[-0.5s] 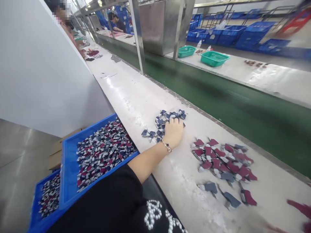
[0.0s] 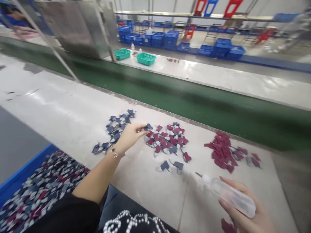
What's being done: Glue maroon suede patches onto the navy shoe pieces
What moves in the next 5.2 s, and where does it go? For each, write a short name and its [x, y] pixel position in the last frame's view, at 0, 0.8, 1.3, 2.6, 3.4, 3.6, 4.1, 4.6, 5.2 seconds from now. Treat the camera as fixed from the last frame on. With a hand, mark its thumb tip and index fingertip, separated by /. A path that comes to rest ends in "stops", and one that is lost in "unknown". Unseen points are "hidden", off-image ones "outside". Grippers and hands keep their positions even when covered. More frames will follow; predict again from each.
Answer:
translucent glue bottle: [230, 195] [243, 204] [246, 213] [239, 223] [248, 232] [243, 232] [255, 216] [222, 185] [207, 171]
navy and grey shoe piece: [148, 127] [184, 174] [188, 183] [186, 182] [186, 178] [186, 177] [187, 179] [184, 177] [182, 182]
left hand: [149, 130]/[147, 126] [189, 188]/[188, 164] [191, 196]/[194, 171] [184, 191]/[193, 169] [186, 185]/[190, 166] [186, 182]/[190, 165] [186, 186]/[191, 168] [187, 187]/[186, 169] [188, 200]/[186, 175]
right hand: [219, 190]/[220, 182] [215, 201]/[225, 186] [216, 206]/[225, 199] [201, 211]/[210, 214] [207, 220]/[227, 232] [205, 221]/[221, 228] [216, 208]/[232, 209] unknown

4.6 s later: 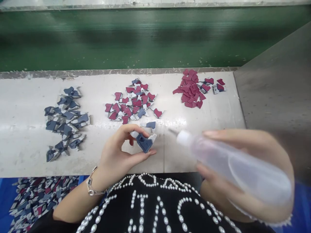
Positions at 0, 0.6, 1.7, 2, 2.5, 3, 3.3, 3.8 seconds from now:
translucent glue bottle: [183, 138] [174, 120] stops
navy and grey shoe piece: [144, 142] [140, 151] [148, 156] [155, 141] [151, 134] [150, 137] [150, 137] [150, 144]
maroon suede patch: hidden hidden [183, 144] [172, 145] [154, 139] [152, 141] [151, 142] [152, 148]
left hand: [152, 150]/[144, 133] [152, 163]/[140, 142] [161, 175]/[146, 146] [161, 150]/[154, 136] [154, 142]/[151, 134] [153, 146]/[150, 139] [152, 146]/[150, 140] [157, 151]/[151, 138]

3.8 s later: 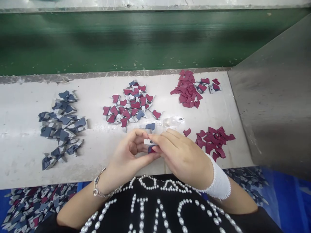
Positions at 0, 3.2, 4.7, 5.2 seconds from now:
translucent glue bottle: [171, 122] [171, 122] hidden [204, 168]
navy and grey shoe piece: [151, 146] [140, 124] hidden hidden
navy and grey shoe piece: [80, 123] [166, 156] [146, 144] [148, 143]
maroon suede patch: [153, 151] [140, 124] hidden hidden
left hand: [159, 154]/[151, 140] [160, 161]/[159, 148] [157, 152]/[149, 128] [162, 154]/[149, 129]
right hand: [155, 145]/[148, 140] [163, 158]/[174, 152] unknown

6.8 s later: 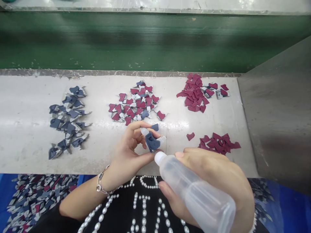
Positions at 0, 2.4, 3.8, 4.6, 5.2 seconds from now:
translucent glue bottle: [197, 192] [238, 161] [173, 124] stops
navy and grey shoe piece: [152, 141] [146, 148] [150, 144] [147, 143] [151, 139]
maroon suede patch: [190, 136] [190, 136] [189, 137] [164, 151] [155, 146]
left hand: [161, 151]/[150, 127] [158, 160]/[144, 138] [157, 154]/[150, 141] [157, 152]/[147, 141] [151, 146]/[148, 139]
right hand: [158, 174]/[174, 182] [203, 154]/[213, 130] [188, 138]/[190, 136] [171, 157]/[168, 158] [159, 145]/[159, 143]

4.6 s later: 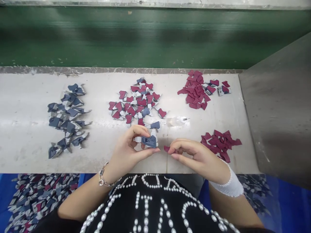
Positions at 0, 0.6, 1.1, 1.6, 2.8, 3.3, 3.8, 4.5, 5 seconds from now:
navy and grey shoe piece: [149, 140] [153, 137] [152, 137] [153, 139] [159, 145] [162, 150] [158, 146] [157, 155] [158, 156]
maroon suede patch: [167, 149] [158, 143] [155, 137] [155, 143] [158, 152] [160, 159] [158, 153] [160, 160] [158, 162]
left hand: [159, 149]/[149, 138] [153, 144]/[150, 137] [155, 144]/[152, 135] [155, 148]/[153, 141] [158, 158]/[157, 152] [161, 163]/[161, 159] [156, 158]/[153, 151] [165, 165]/[154, 159] [162, 163]/[156, 158]
right hand: [173, 155]/[171, 155] [162, 142]/[162, 140] [159, 134]/[163, 135] [158, 134]/[153, 131] [163, 148]/[155, 139] [166, 155]/[159, 148] [163, 155]/[152, 134] [168, 159]/[147, 145] [164, 162]/[149, 147]

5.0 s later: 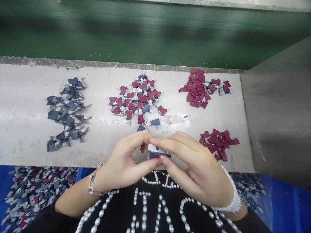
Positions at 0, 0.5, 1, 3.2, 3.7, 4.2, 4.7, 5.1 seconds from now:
translucent glue bottle: [175, 119] [175, 119] [175, 119] [219, 152] [249, 169] hidden hidden [235, 179]
navy and grey shoe piece: [158, 151] [155, 153] [156, 144] hidden hidden hidden hidden hidden
navy and grey shoe piece: hidden hidden hidden [139, 117] [155, 142] [157, 141] stops
maroon suede patch: [157, 157] [157, 159] [155, 146] hidden hidden hidden hidden hidden
left hand: [161, 158]/[156, 152] [161, 161]/[157, 153] [161, 160]/[160, 150] [150, 128]/[139, 101] [160, 151]/[153, 132] [162, 151]/[159, 131] [160, 150]/[161, 133] [159, 149]/[162, 132]
right hand: [164, 156]/[150, 141] [167, 161]/[149, 141] [161, 141]/[157, 139] [210, 156]/[202, 137] [198, 172]/[205, 144] [187, 159]/[204, 159] [183, 161]/[203, 167] [168, 160]/[189, 166]

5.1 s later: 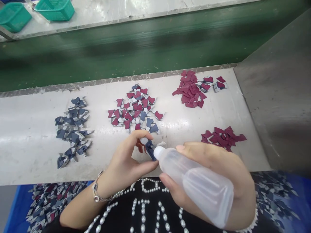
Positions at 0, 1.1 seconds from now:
translucent glue bottle: [196, 183] [201, 198]
right hand: [154, 167]/[175, 172] [150, 186]/[184, 189]

